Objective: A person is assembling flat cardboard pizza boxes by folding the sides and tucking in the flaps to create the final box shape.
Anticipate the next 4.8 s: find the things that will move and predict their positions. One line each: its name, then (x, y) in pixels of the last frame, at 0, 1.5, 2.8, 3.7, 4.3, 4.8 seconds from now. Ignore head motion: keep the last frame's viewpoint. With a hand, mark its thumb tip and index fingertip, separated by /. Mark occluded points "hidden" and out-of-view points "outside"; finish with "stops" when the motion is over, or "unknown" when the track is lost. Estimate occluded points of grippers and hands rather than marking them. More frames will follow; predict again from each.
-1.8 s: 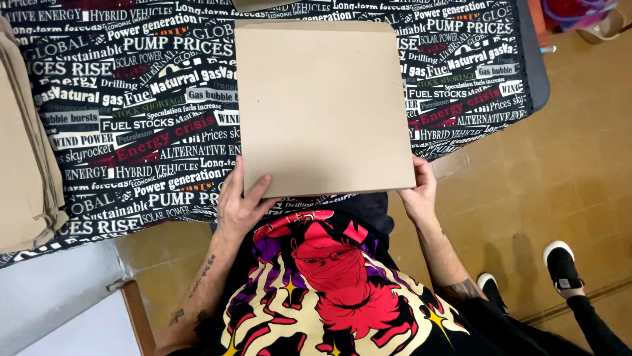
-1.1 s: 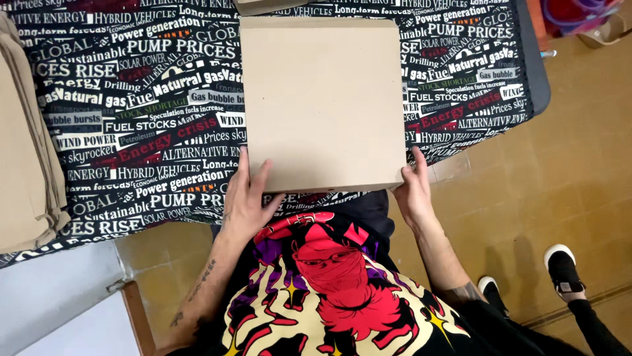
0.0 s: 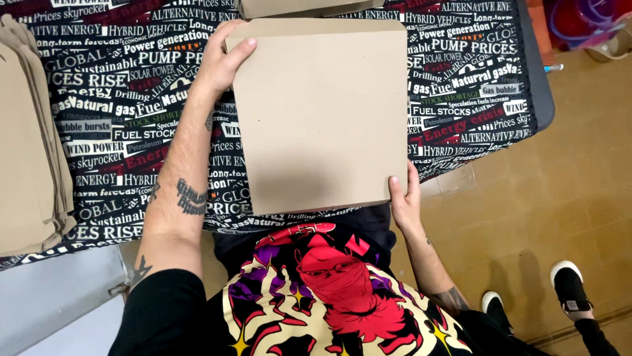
brown cardboard pizza box: (322, 117) (318, 4) outside stops
left hand: (253, 40)/(252, 27) (288, 100)/(229, 46) (245, 53)/(213, 32) (139, 170)/(113, 164) (140, 178)/(117, 173) (138, 179)/(116, 173)
right hand: (394, 177)/(404, 160) (404, 63)/(415, 44) (387, 22)/(387, 13) outside outside outside

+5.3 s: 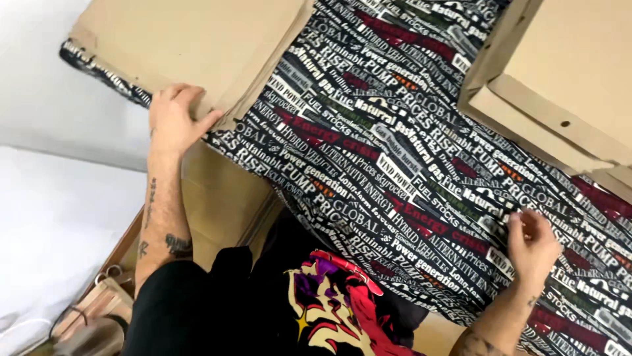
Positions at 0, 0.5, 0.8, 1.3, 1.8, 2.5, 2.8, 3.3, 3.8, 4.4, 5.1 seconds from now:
brown cardboard pizza box lid: (188, 44) (188, 47) (224, 59) (392, 182) (458, 204) (468, 199) (447, 174) (449, 174) (451, 199) (487, 211) (471, 211)
left hand: (220, 113)/(202, 92) (205, 99)/(210, 99) (262, 149)/(262, 150) (329, 272)/(327, 266) (363, 232)/(360, 229) (371, 228)/(377, 217) (345, 164)/(347, 160) (420, 288)/(432, 271) (391, 288)/(380, 283) (399, 269)/(398, 263) (370, 232)/(377, 206)
right hand: (516, 214)/(523, 209) (492, 229)/(498, 221) (449, 224)/(468, 207) (418, 253)/(422, 242) (426, 273)/(435, 276) (420, 263)/(426, 256) (472, 287)/(481, 272) (443, 263)/(446, 256) (417, 285)/(422, 285) (411, 273)/(414, 273) (436, 283)/(442, 283)

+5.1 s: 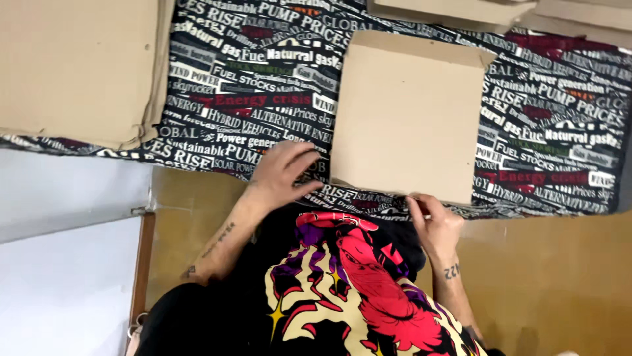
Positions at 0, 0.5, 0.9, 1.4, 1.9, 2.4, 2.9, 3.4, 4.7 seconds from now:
brown cardboard pizza box lid: (410, 119) (445, 125) (461, 130) (504, 139) (560, 134) (565, 136) stops
brown cardboard pizza box base: (74, 67) (44, 68) (43, 66) (92, 53) (332, 112) (396, 123) (407, 111) (403, 107) (349, 110)
left hand: (323, 182)/(318, 155) (151, 96)/(136, 93) (158, 88)/(138, 87) (135, 95)/(134, 97) (291, 205)/(296, 205) (316, 190)/(316, 189) (286, 178)/(289, 170) (305, 163)/(303, 160) (331, 213)/(325, 203)
right hand: (408, 200)/(414, 197) (452, 200)/(458, 201) (465, 204)/(470, 207) (504, 218)/(511, 219) (552, 213)/(557, 212) (453, 205)/(454, 186) (403, 194)/(401, 187) (400, 191)/(395, 185) (383, 183)/(380, 177)

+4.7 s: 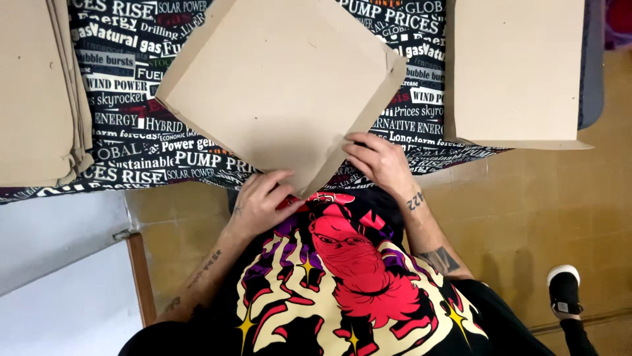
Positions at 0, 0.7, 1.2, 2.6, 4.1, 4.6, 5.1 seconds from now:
brown cardboard pizza box lid: (515, 69) (515, 69) (515, 69) (515, 69) (566, 74) (437, 59) (388, 68)
brown cardboard pizza box base: (281, 89) (270, 99) (276, 97) (269, 87) (341, 77) (333, 69) (298, 66)
left hand: (302, 197)/(294, 190) (280, 214)/(265, 216) (280, 212)/(265, 211) (271, 205)/(264, 200) (267, 156)/(261, 158) (290, 152)/(288, 151) (298, 153)/(293, 144)
right hand: (347, 155)/(343, 149) (383, 105)/(399, 88) (405, 95)/(402, 96) (394, 94)/(392, 85) (545, 150)/(591, 136) (433, 129)/(444, 115) (356, 146)/(348, 131)

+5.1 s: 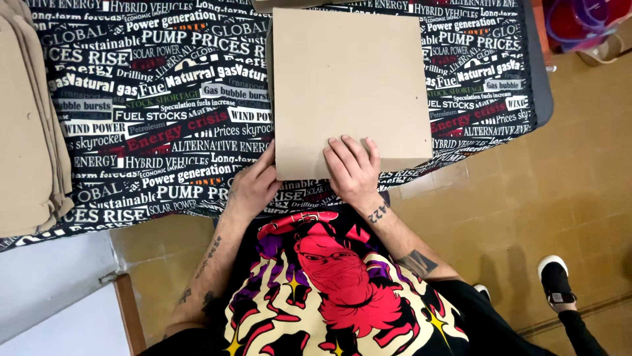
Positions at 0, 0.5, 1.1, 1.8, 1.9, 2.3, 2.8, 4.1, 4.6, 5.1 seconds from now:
brown cardboard pizza box lid: (350, 89) (355, 92) (364, 95) (363, 105) (358, 104) (357, 101) (345, 93) (307, 134) (349, 70) outside
left hand: (278, 175)/(273, 166) (302, 183)/(284, 136) (315, 176)/(310, 146) (307, 174)/(299, 153) (305, 173)/(295, 153) (309, 187)/(289, 150) (295, 185)/(266, 149) (212, 84)/(202, 60) outside (358, 6)/outside
right hand: (331, 162)/(322, 149) (420, 154)/(441, 136) (443, 144)/(439, 132) (428, 169)/(422, 168) (420, 170)/(423, 167) (414, 164)/(411, 157) (405, 153)/(416, 139) (390, 177)/(402, 145) (429, 138)/(444, 110) (514, 31)/(546, 28)

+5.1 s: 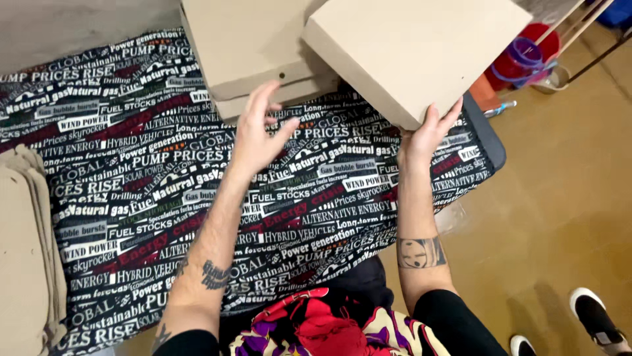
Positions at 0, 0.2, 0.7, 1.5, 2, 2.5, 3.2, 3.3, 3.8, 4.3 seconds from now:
brown cardboard pizza box lid: (420, 49) (430, 23) outside (317, 1) (317, 1) (317, 1) (317, 1) (317, 1) hidden hidden
flat cardboard pizza box blank: (22, 257) (22, 257) (22, 257) (22, 257) outside outside (260, 221) (271, 217) (277, 184) (281, 180)
left hand: (296, 118)/(279, 82) (302, 164)/(291, 132) (239, 222)/(226, 197) (53, 301)/(26, 302) (32, 309)/(38, 320) (97, 295)/(102, 286) (263, 348)/(257, 318) (263, 348)/(250, 314) (241, 280)/(241, 276) (266, 275)/(258, 259)
right hand: (434, 107)/(462, 98) (418, 69)/(457, 71) (362, 42)/(390, 21) (374, 38)/(399, 20) (329, 179)/(328, 158) (319, 185)/(313, 172) (326, 274)/(326, 273) (331, 271)/(334, 268) (315, 251)/(318, 247) (308, 251)/(309, 249)

